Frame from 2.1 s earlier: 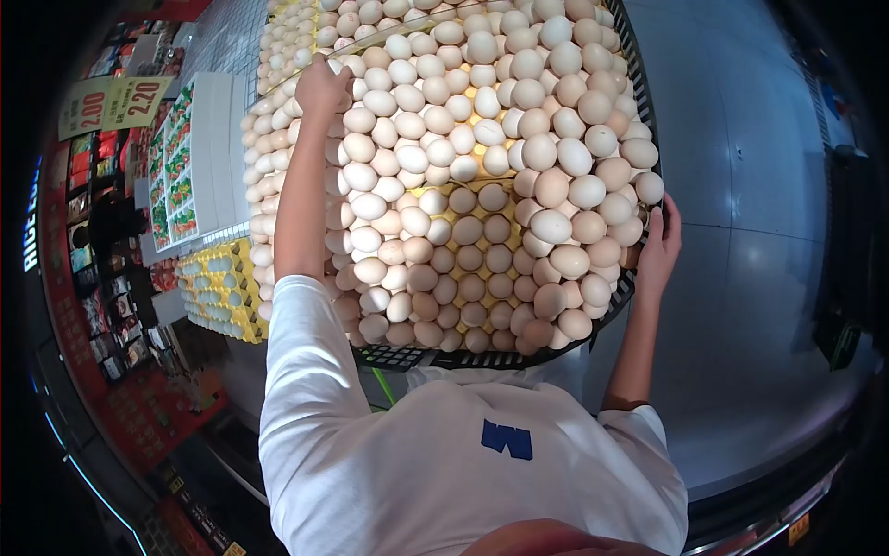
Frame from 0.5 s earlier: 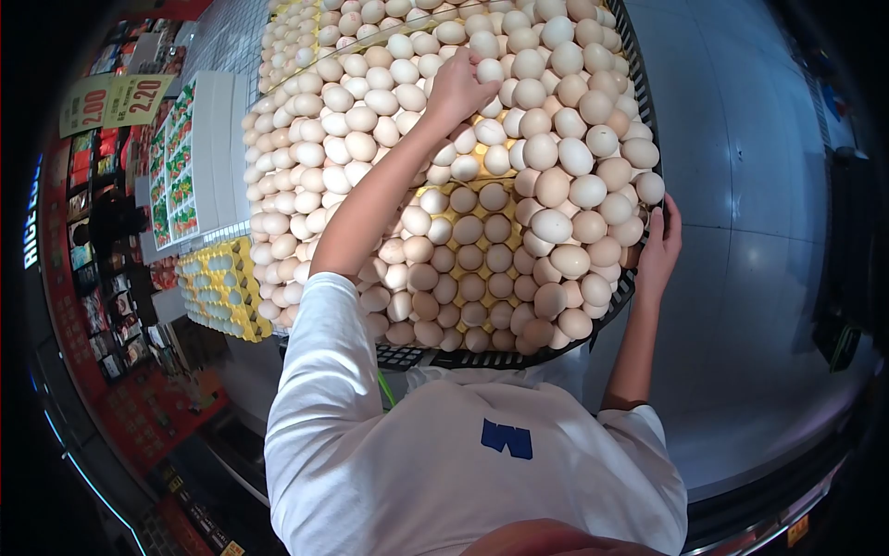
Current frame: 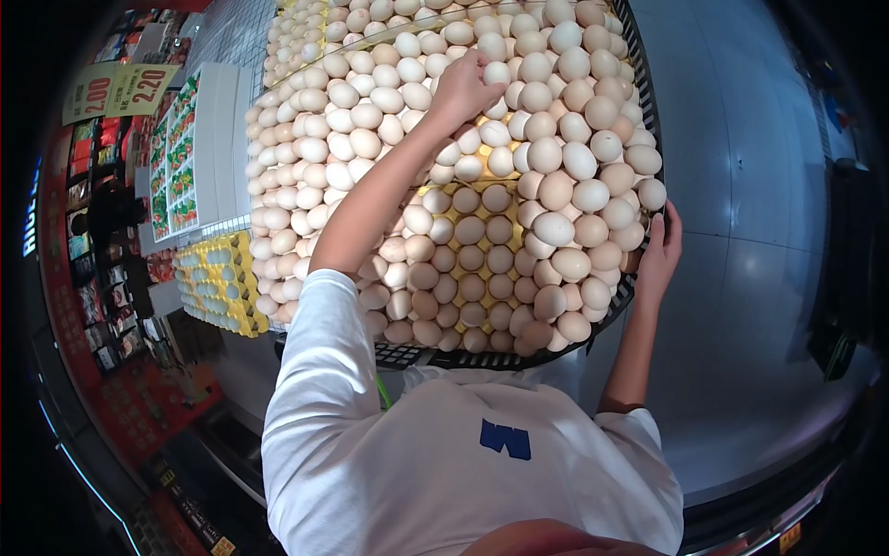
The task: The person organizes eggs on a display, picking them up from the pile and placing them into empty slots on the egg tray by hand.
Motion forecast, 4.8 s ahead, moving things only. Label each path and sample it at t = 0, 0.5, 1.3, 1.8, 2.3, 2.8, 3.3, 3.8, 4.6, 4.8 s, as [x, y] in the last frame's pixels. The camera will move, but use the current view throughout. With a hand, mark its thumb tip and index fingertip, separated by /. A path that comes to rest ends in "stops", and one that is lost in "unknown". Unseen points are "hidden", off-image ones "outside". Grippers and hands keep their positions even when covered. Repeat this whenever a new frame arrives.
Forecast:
cream egg: [367, 115] [367, 115] [366, 113] [375, 103] [488, 107] [500, 107] stops
left hand: [508, 89]/[484, 66] [508, 90]/[484, 67] [376, 119]/[368, 104] [385, 119]/[371, 96] [494, 111]/[482, 98] [514, 106]/[489, 103] [513, 118]/[492, 99] [509, 126]/[491, 96] [412, 133]/[402, 118] [385, 144]/[371, 127]

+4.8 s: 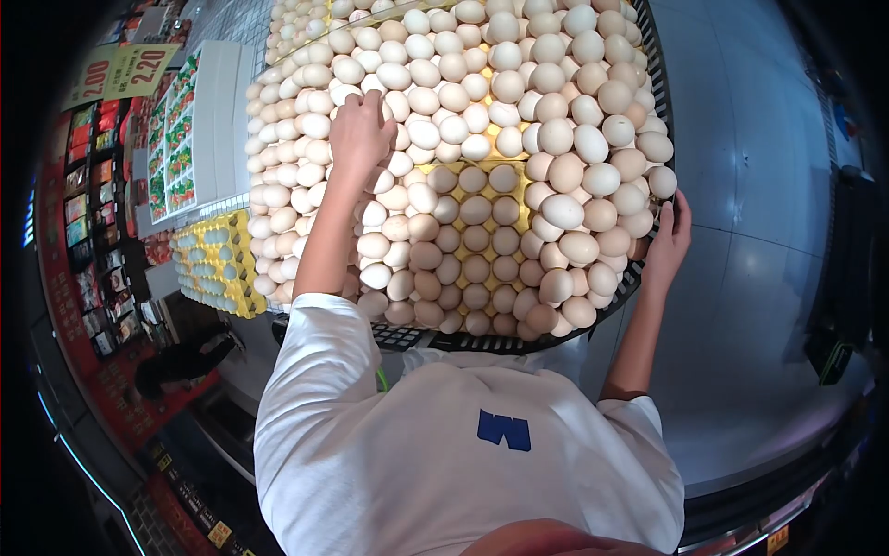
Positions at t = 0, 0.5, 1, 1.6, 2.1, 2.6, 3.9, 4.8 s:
cream egg: [375, 111] [382, 100] [505, 119] [518, 114] stops
white egg: [373, 144] [373, 144] [373, 144] [373, 144] [373, 144] [377, 143] [516, 151] [514, 153]
left hand: [391, 120]/[377, 103] [393, 111]/[378, 85] [513, 109]/[502, 119] [531, 104]/[499, 125] [522, 103]/[493, 118] [389, 148]/[378, 130] [522, 147]/[503, 149] [409, 173]/[397, 155]

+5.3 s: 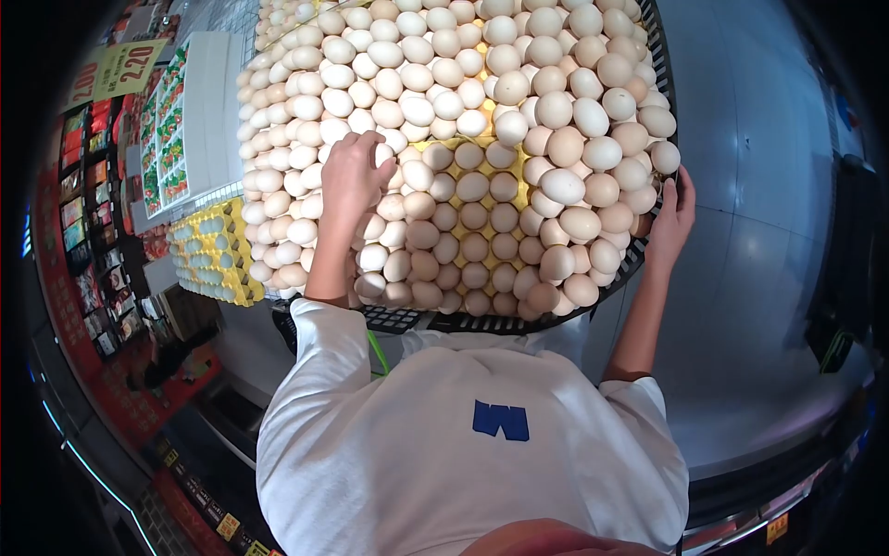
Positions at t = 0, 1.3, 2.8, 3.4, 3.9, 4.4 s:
white egg: [379, 156] [513, 157] [517, 157] [517, 157] [514, 157] [510, 160]
left hand: [388, 165]/[380, 145] [523, 171]/[506, 145] [523, 127]/[504, 104] [515, 134]/[499, 114] [521, 177]/[504, 148] [516, 182]/[499, 149]

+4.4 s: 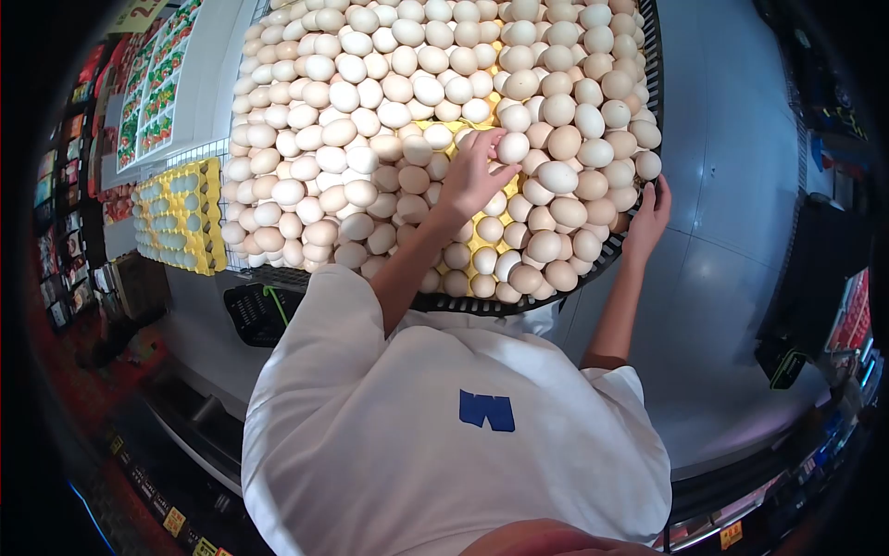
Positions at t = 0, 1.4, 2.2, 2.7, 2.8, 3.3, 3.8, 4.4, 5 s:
white egg: [513, 147] [495, 164] stops
cream egg: hidden [331, 278] [343, 252] [344, 246] [341, 248] [211, 356] stops
beige egg: hidden hidden hidden hidden hidden [350, 166] [340, 171] [464, 236] [447, 233]
left hand: [515, 168]/[504, 136] [379, 267]/[379, 256] [301, 277]/[304, 267] [288, 272]/[291, 262] [287, 272]/[291, 261] [295, 266]/[299, 256] [291, 268]/[296, 257] [303, 266]/[309, 253] [300, 272]/[304, 261]
right hand: [650, 183]/[655, 172] [413, 156]/[432, 134] [503, 191]/[490, 176] [507, 198]/[485, 176] [506, 201]/[484, 178] [361, 178]/[368, 155] [353, 175]/[367, 144] [485, 220]/[504, 196] [496, 213]/[515, 196]

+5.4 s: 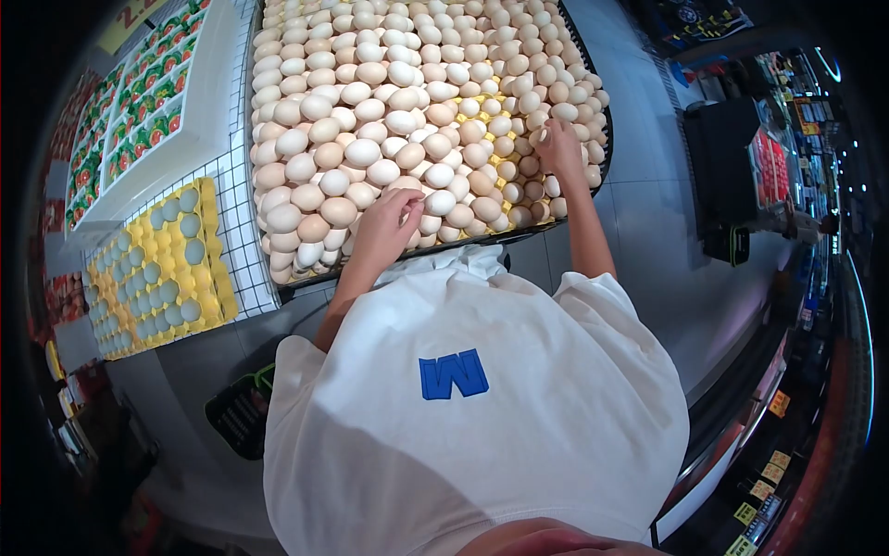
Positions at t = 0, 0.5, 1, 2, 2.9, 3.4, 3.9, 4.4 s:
beige egg: [540, 136] [554, 151] stops
beige egg: hidden [438, 143] [526, 151] [545, 158] hidden hidden hidden hidden
white egg: [439, 175] [439, 175] [439, 175] [439, 175] [488, 172] [547, 178] stops
right hand: [538, 139]/[545, 123] [441, 160]/[438, 135] [524, 160]/[525, 140] [544, 163]/[547, 146] [495, 186]/[490, 157] [552, 187]/[546, 168] [546, 187]/[546, 169] [542, 185]/[546, 167]

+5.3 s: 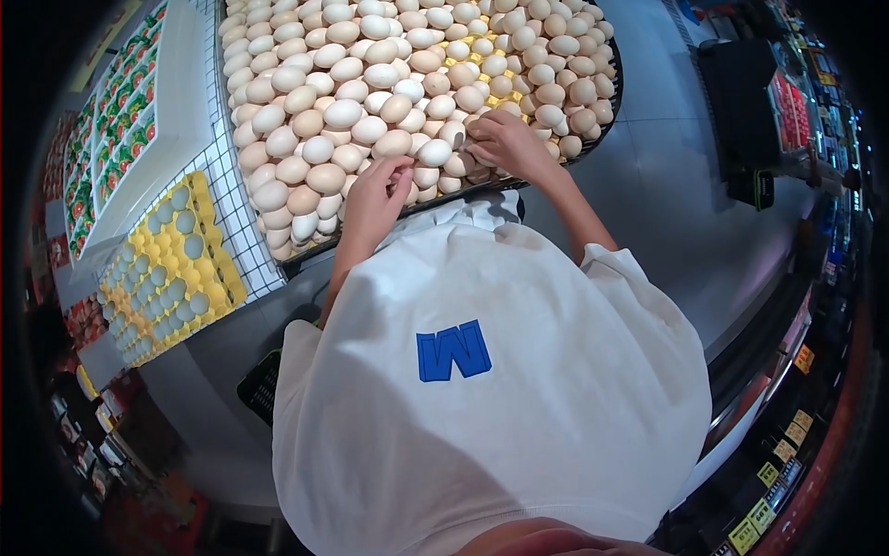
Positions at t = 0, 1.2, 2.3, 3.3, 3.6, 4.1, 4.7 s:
white egg: [435, 153] [558, 138] hidden hidden hidden hidden hidden
light brown egg: hidden hidden [546, 98] [560, 60] [558, 57] [562, 61] [528, 113]
right hand: [479, 147]/[479, 128] [560, 150]/[552, 129] [546, 111]/[553, 94] [565, 69]/[554, 49] [566, 67]/[552, 48] [572, 69]/[571, 52] [527, 124]/[524, 103]

